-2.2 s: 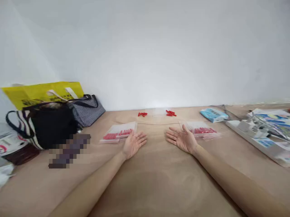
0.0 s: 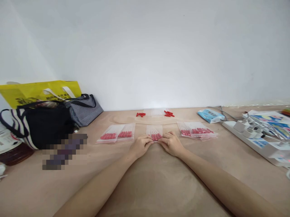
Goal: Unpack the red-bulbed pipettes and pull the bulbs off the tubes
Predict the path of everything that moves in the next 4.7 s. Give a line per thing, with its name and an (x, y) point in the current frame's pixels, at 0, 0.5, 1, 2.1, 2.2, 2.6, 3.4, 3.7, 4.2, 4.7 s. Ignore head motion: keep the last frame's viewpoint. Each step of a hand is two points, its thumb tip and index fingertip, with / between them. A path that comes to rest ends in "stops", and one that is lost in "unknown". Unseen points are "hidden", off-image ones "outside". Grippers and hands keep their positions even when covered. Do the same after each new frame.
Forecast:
clear zip bag: (155, 133) (154, 132) (155, 132) (159, 134) (158, 136) (158, 139) (154, 142) stops
bunch of red-bulbed pipettes: hidden hidden hidden hidden hidden hidden (158, 142) (163, 142) (172, 137) (177, 127)
left hand: (153, 142)/(155, 143) (153, 143)/(153, 144) (153, 141)/(156, 143) (151, 145)/(156, 135) (147, 144)/(153, 130) (155, 148)/(158, 142) (153, 147)/(154, 140) (147, 149)/(149, 141) stops
right hand: (159, 141)/(158, 143) (157, 142)/(155, 144) (158, 139)/(156, 142) (166, 134)/(163, 137) (166, 137)/(163, 140) (172, 137)/(166, 137) (161, 146)/(162, 144) (167, 145)/(168, 142) (175, 137)/(177, 135) (175, 128)/(177, 129)

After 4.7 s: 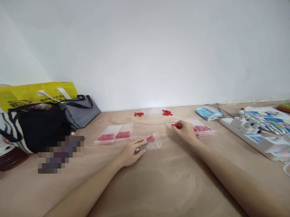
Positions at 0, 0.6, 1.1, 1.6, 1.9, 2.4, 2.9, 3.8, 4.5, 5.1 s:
bunch of red-bulbed pipettes: (174, 125) (169, 131) (169, 131) (169, 130) (169, 130) (169, 130) (169, 130) (168, 131) (165, 131) (167, 133)
bunch of red-bulbed pipettes: (148, 140) (148, 139) (148, 140) (150, 141) (152, 144) (155, 146) (175, 129) (170, 130) (168, 130) hidden
left hand: (144, 151)/(148, 142) (144, 151)/(148, 142) (144, 151)/(148, 142) (145, 152)/(148, 139) (146, 154)/(150, 141) (148, 156)/(150, 141) (147, 157)/(153, 148) (148, 157)/(153, 148) unknown
right hand: (173, 126)/(175, 127) (166, 137)/(169, 135) (167, 136)/(170, 136) (161, 142)/(159, 142) (156, 148)/(159, 145) (157, 149)/(160, 147) (174, 133)/(174, 133) (167, 135)/(167, 134) (167, 135)/(162, 134) (167, 141)/(163, 135)

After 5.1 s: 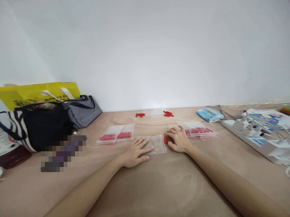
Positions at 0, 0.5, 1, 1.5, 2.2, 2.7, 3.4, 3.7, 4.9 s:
clear zip bag: (154, 145) (153, 144) (153, 144) (151, 146) (110, 131) stops
clear zip bag: (126, 132) (126, 132) (126, 132) (126, 132) (126, 132) (127, 131) (148, 138) stops
right hand: (168, 142)/(164, 136) (165, 140)/(162, 137) (161, 149)/(162, 145) (161, 151)/(155, 149) (162, 150)/(158, 142) (170, 146)/(162, 143) (167, 142)/(165, 138) (155, 149)/(154, 145) (156, 145)/(156, 147)

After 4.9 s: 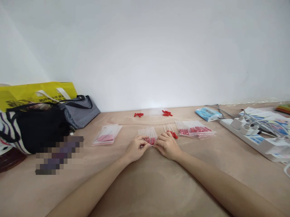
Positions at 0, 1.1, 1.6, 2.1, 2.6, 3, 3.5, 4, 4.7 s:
clear zip bag: (148, 136) (148, 136) (148, 136) (148, 136) (148, 136) (147, 136) (144, 140) (144, 148) (144, 146)
left hand: (149, 145)/(151, 148) (148, 144)/(150, 147) (148, 146)/(149, 147) (149, 145)/(149, 146) (149, 144)/(151, 148) (147, 144)/(148, 147) (143, 142)/(142, 147) (141, 151)/(145, 139) (143, 151)/(144, 140)

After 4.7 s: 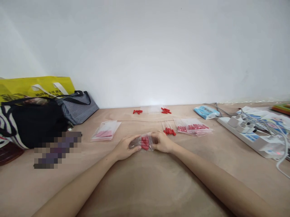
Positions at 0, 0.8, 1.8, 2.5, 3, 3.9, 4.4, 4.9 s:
bunch of red-bulbed pipettes: hidden (144, 143) (144, 144) (148, 145) (151, 143) (171, 124) (158, 127) (161, 127)
left hand: (141, 147)/(142, 136) (140, 148)/(142, 138) (140, 148)/(143, 139) (140, 148)/(143, 139) (140, 148)/(143, 139) (138, 146)/(141, 139) (155, 128)/(156, 128) (159, 127)/(158, 124)

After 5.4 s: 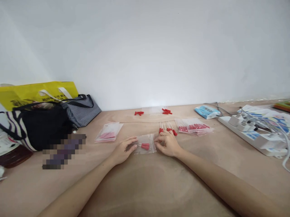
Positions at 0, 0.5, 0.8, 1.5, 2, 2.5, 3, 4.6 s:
clear zip bag: (144, 144) (142, 146) (143, 146) (140, 147) (137, 147) (137, 147) (137, 147) (108, 131)
bunch of red-bulbed pipettes: (143, 146) (143, 147) (148, 145) (171, 126) (167, 128) stops
left hand: (136, 146)/(139, 141) (138, 147)/(141, 140) (138, 148)/(140, 140) (131, 147)/(138, 142) (145, 157)/(147, 144) unknown
right hand: (156, 144)/(154, 144) (146, 153)/(148, 148) (152, 149)/(151, 147) (173, 127)/(172, 126) (169, 128)/(166, 127) (168, 133)/(164, 129) (162, 136)/(161, 131) (150, 158)/(146, 150)

